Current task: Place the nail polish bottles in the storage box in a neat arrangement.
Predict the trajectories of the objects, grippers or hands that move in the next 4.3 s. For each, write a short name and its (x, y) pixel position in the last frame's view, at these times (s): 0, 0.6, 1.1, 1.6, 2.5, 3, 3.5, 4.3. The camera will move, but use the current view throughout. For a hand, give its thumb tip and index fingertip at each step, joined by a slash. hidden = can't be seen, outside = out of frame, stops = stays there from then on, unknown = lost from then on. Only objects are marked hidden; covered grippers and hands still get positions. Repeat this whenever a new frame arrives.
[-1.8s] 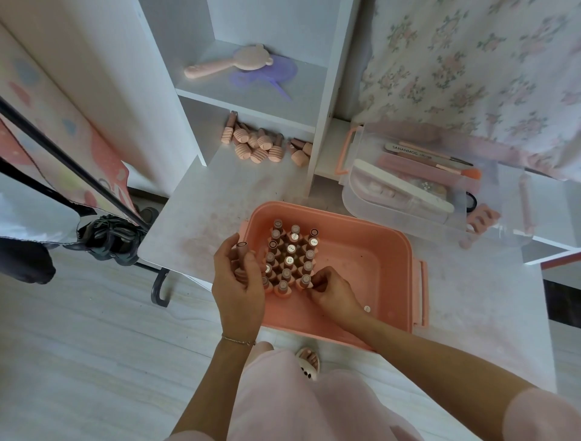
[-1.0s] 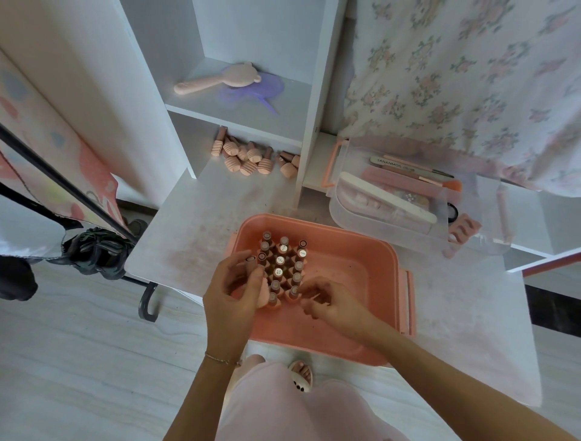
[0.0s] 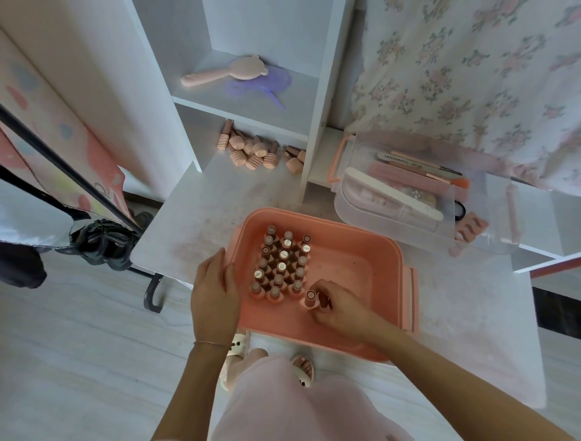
pink nail polish bottle: (310, 299) (305, 308) (295, 301) stops
right hand: (310, 307)/(307, 295) (305, 316)/(308, 301) (293, 308)/(301, 303) (297, 306)/(303, 302) (285, 304)/(306, 321) (304, 305)/(311, 308) (296, 306)/(292, 295) (296, 308)/(291, 293)

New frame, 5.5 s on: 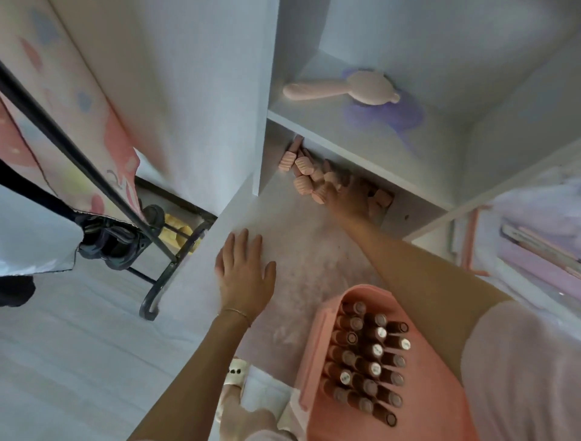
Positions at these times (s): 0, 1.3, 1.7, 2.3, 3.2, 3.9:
pink nail polish bottle: (331, 176) (353, 224) (376, 235) (498, 386) (409, 335) (407, 334)
pink nail polish bottle: (302, 184) (301, 188) (276, 219) (360, 330) (371, 338) (367, 335)
left hand: (270, 256)/(255, 230) (305, 184)/(285, 186) (283, 213)/(266, 210) (369, 335)/(363, 317) (377, 342)/(374, 332) (371, 342)/(372, 331)
right hand: (325, 182)/(340, 170) (363, 230)/(363, 249) (385, 244)/(369, 243) (477, 390)/(489, 382) (408, 345)/(412, 333) (407, 345)/(409, 332)

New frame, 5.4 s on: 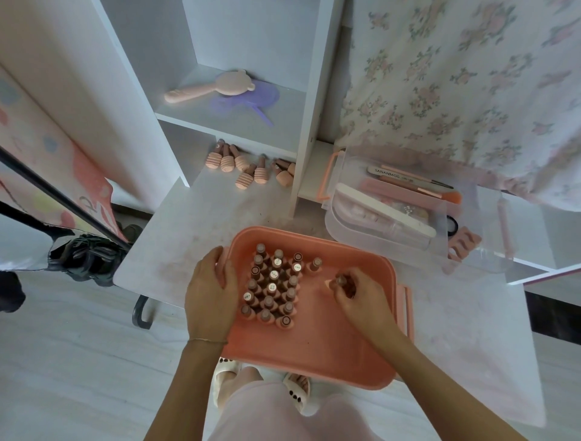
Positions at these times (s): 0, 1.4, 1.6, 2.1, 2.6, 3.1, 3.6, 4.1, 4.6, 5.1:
pink nail polish bottle: (337, 284) (314, 277) stops
pink nail polish bottle: (245, 179) (245, 179) (245, 179) (245, 179) (245, 179) (245, 179) (243, 179) (238, 183) (245, 191) (250, 191)
pink nail polish bottle: (227, 161) (227, 161) (227, 161) (227, 161) (227, 161) (227, 161) (227, 161) (227, 161) (227, 161) (228, 178)
left hand: (228, 260)/(221, 246) (220, 257)/(225, 251) (220, 257)/(223, 251) (220, 257)/(223, 251) (221, 258)/(224, 252) (207, 236)/(213, 233) (204, 235)/(190, 216) (200, 232)/(191, 215) (229, 192)/(223, 168) (232, 201)/(226, 186)
right hand: (332, 283)/(337, 284) (311, 284)/(317, 280) (312, 285)/(316, 280) (312, 285)/(316, 279) (323, 284)/(323, 278) (259, 205)/(251, 201) (233, 182)/(246, 178) (230, 182)/(227, 184) (243, 187)/(249, 195) (250, 193)/(255, 191)

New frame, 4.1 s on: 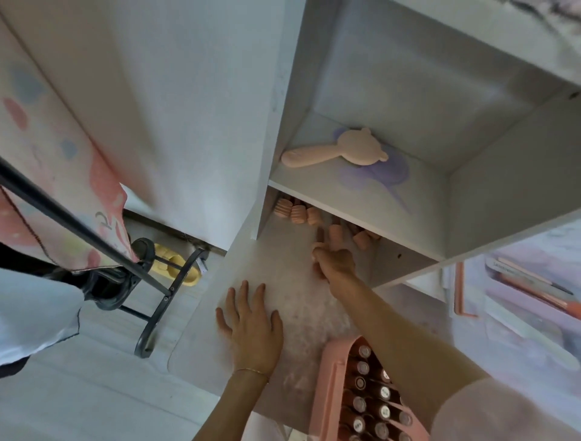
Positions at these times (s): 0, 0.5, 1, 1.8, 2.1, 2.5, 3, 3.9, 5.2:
pink nail polish bottle: (320, 247) (346, 272) (358, 278) (464, 409) (474, 434) (438, 424) (421, 409) (414, 401) (414, 400)
pink nail polish bottle: (298, 213) (298, 213) (303, 235) (294, 349) (375, 400) (383, 408) (367, 402) (371, 402) outside
left hand: (273, 305)/(260, 280) (304, 253)/(298, 223) (309, 267)/(300, 245) (311, 353)/(296, 347) (387, 400)/(389, 402) (396, 407)/(396, 412) (377, 404)/(379, 407) (384, 407)/(382, 405) outside/(422, 429)
right hand: (313, 247)/(312, 252) (349, 272)/(354, 281) (362, 284)/(368, 283) (462, 439)/(441, 398) outside/(465, 430) (428, 429)/(430, 421) (416, 411)/(413, 397) (406, 402)/(415, 399) outside

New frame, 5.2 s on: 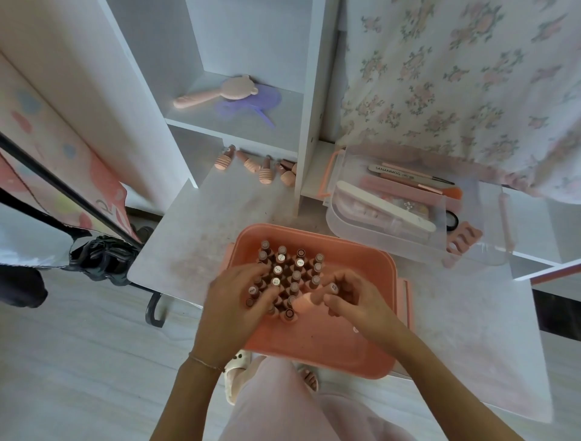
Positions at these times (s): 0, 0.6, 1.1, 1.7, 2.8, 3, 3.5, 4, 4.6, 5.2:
pink nail polish bottle: (311, 299) (327, 302) (319, 297) (314, 295) stops
pink nail polish bottle: (265, 173) (265, 173) (265, 173) (265, 173) (265, 173) (265, 173) hidden hidden (228, 218) (233, 193)
pink nail polish bottle: (250, 164) (250, 164) (250, 164) (250, 164) (250, 164) (250, 164) (232, 184) (212, 206) (214, 226) (196, 233)
left hand: (280, 286)/(271, 266) (224, 267)/(226, 260) (224, 266)/(225, 259) (224, 266)/(224, 259) (229, 258)/(232, 254) (220, 239)/(222, 234) (206, 235)/(189, 213) (202, 236)/(190, 214) (217, 224)/(204, 207) (199, 237)/(196, 225)
right hand: (319, 296)/(320, 288) (323, 304)/(324, 295) (322, 302)/(322, 294) (311, 298)/(318, 294) (300, 242)/(293, 240) (261, 206)/(254, 198) (240, 178)/(245, 155) (217, 214)/(204, 196) (217, 214)/(233, 216) (223, 197)/(233, 189)

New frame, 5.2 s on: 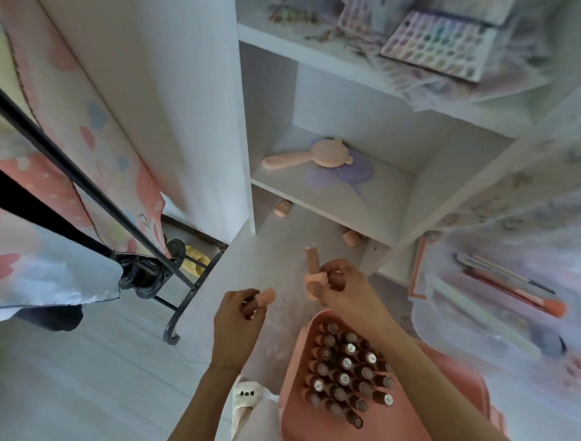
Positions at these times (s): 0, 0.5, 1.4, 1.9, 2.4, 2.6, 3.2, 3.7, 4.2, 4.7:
pink nail polish bottle: (315, 275) (394, 397) (386, 413) (375, 409) (372, 404) (372, 406) (370, 402) (371, 403) outside outside
pink nail polish bottle: (260, 301) (306, 364) (320, 384) (320, 385) (319, 384) (319, 384) (319, 382) (321, 385) (374, 432) outside
left hand: (262, 305)/(260, 293) (309, 368)/(303, 354) (328, 382)/(320, 379) (327, 382)/(323, 382) (328, 381)/(322, 381) (328, 382)/(322, 382) (327, 382)/(319, 372) (329, 383)/(323, 378) (372, 435)/(368, 403) (347, 405)/(341, 382)
right hand: (306, 280)/(318, 273) (384, 406)/(390, 394) (385, 414)/(385, 406) (377, 415)/(386, 413) (375, 414)/(383, 409) (375, 413)/(384, 410) (368, 409)/(372, 417) (369, 415)/(373, 421) (400, 427)/(399, 426) outside

